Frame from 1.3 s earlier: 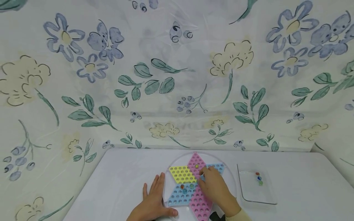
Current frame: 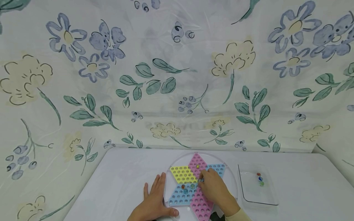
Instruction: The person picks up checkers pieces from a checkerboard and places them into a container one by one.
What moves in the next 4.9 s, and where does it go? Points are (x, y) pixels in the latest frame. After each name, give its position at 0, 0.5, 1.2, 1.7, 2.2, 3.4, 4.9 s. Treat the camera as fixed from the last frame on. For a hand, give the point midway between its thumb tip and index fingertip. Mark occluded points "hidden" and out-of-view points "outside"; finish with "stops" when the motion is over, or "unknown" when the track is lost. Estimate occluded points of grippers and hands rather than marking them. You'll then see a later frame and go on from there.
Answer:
clear glass marble: (200, 181) (202, 179) (209, 177) (217, 174) (227, 172) (239, 167) (264, 194)
right hand: (190, 180) (191, 178) (198, 177) (206, 174) (215, 171) (228, 167) (211, 173)

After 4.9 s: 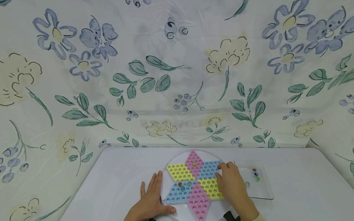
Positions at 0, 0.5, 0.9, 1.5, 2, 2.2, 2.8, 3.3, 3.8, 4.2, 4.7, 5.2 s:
pale green glass marble: (190, 184) (190, 184) (190, 184) (190, 184) (190, 184) (190, 183) (190, 183) (190, 182) (192, 180) (195, 179) (201, 178) (209, 173)
right hand: (208, 171) (193, 177) (185, 178) (180, 181) (180, 183) (180, 182) (180, 183) (181, 182) (182, 180) (185, 179) (190, 178) (198, 174)

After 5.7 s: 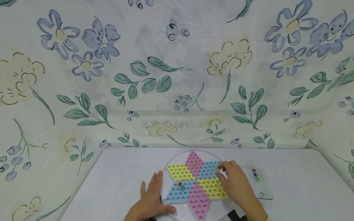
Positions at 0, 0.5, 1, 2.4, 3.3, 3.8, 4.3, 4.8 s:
pale green glass marble: (217, 170) (224, 168) (232, 167) hidden (259, 187) stops
right hand: (207, 171) (215, 168) (222, 167) (224, 166) (200, 175) (192, 176) (185, 178) (178, 180)

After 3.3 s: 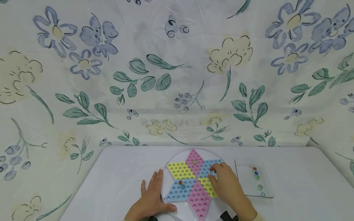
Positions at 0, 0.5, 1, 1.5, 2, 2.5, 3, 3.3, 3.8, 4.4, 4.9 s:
light blue glass marble: (183, 187) (183, 187) (183, 187) (183, 187) (183, 187) (183, 187) (184, 186) (183, 186) (185, 185) (191, 183) (196, 179)
right hand: (200, 173) (192, 175) (185, 177) (179, 179) (174, 183) (173, 186) (174, 187) (173, 187) (175, 186) (180, 183) (186, 180)

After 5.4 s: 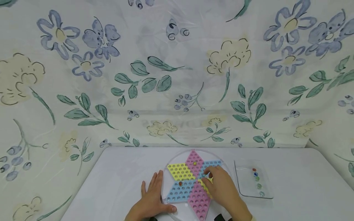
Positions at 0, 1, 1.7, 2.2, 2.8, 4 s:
light blue glass marble: (203, 176) (220, 170) (230, 167) (234, 166) (238, 168) (257, 179)
right hand: (193, 177) (210, 170) (220, 167) (224, 166) (228, 167) (203, 171)

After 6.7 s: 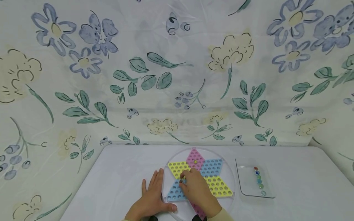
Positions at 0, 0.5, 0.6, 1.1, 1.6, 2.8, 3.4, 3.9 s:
reddish brown glass marble: (181, 182) (181, 182) (181, 182) (181, 182) (184, 179) (196, 170) (205, 169) (214, 167)
right hand: (171, 181) (171, 182) (171, 182) (172, 182) (175, 179) (186, 170) (195, 170) (203, 168)

